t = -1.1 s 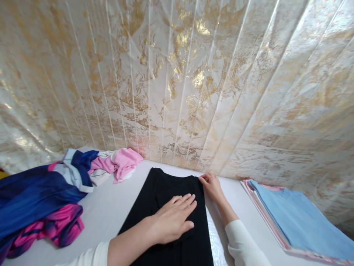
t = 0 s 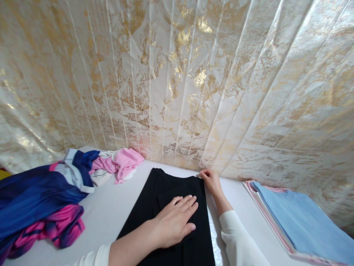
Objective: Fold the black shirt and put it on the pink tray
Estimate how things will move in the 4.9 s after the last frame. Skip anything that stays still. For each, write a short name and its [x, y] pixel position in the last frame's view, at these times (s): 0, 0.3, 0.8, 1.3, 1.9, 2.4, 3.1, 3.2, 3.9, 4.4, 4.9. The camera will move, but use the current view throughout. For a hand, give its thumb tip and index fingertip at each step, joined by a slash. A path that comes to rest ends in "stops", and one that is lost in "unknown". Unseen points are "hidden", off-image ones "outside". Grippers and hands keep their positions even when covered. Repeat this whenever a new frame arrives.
black shirt: [171, 229] [172, 228] [172, 229] [172, 230] [170, 236] [163, 264] [171, 252] [170, 257] outside outside outside
right hand: [200, 172]/[200, 175] [204, 173]/[202, 177] [200, 179]/[199, 181] [200, 179]/[199, 181] [201, 183]/[196, 179] [172, 237]/[178, 211] [181, 193]/[184, 181] [182, 198]/[184, 184] outside outside outside

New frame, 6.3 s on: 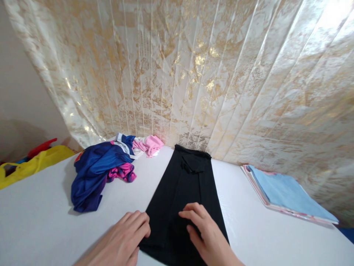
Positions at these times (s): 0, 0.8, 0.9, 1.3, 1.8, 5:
left hand: [132, 248]/[151, 239] outside outside [154, 207]/[168, 205] [136, 243]/[144, 236] [149, 257]/[170, 235]
right hand: [193, 228]/[180, 218] [222, 216]/[210, 209] [221, 217]/[210, 207] [196, 232]/[183, 219] [155, 256]/[153, 227] unknown

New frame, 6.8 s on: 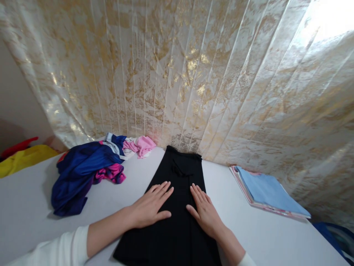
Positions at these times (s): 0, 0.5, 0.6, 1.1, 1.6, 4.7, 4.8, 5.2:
black shirt: [178, 205] [178, 201] [178, 201] [178, 201] [178, 200] [176, 198] stops
left hand: [171, 216]/[174, 191] [175, 196]/[176, 179] [174, 203]/[177, 184] [160, 234]/[171, 207] [188, 195]/[195, 192] [191, 182]/[192, 183] [194, 189]/[195, 190] [213, 250]/[207, 248]
right hand: [188, 206]/[190, 188] [189, 183]/[192, 173] unknown

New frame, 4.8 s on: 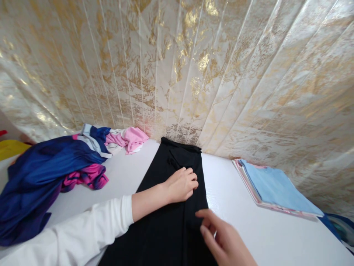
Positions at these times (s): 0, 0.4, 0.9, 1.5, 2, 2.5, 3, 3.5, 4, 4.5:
black shirt: [171, 202] [172, 198] [171, 198] [174, 198] [173, 207] [169, 216] [171, 196] [170, 194] [172, 188] [172, 187]
left hand: [193, 191]/[194, 192] outside unknown
right hand: [201, 227]/[195, 219] [203, 176]/[202, 177] [205, 173]/[204, 170] [183, 229]/[188, 200] [180, 246]/[185, 223] [177, 240]/[172, 211] [170, 183]/[165, 182] [168, 186]/[164, 187] stops

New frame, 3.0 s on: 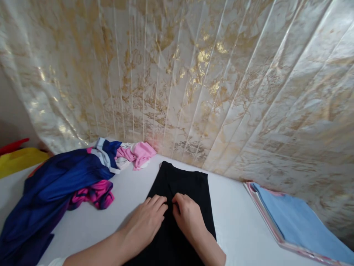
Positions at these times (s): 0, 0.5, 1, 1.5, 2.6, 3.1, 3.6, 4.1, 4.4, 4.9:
black shirt: [178, 223] [177, 219] [179, 211] stops
left hand: [160, 215]/[168, 210] [160, 190]/[169, 189] [172, 160]/[170, 158] [168, 161]/[172, 163] [169, 185]/[177, 185] [186, 211]/[192, 207] [170, 187]/[177, 186] [169, 179]/[172, 185] [183, 190]/[189, 185] [185, 201]/[189, 183]
right hand: [178, 207]/[172, 204] [176, 210]/[172, 211] [175, 211]/[172, 211] [176, 211]/[172, 210] [198, 195]/[192, 193] [210, 211]/[196, 203] [201, 215]/[194, 209] [206, 217]/[195, 214] [204, 193]/[194, 182] [187, 191]/[191, 179]

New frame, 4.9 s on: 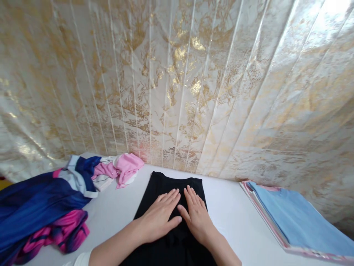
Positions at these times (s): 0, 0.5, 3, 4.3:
black shirt: [173, 229] [173, 229] outside [171, 253]
left hand: [179, 217]/[182, 194] [169, 195]/[168, 180] outside [135, 256]/[146, 247]
right hand: [180, 204]/[185, 189] [180, 197]/[187, 183] outside outside/[200, 260]

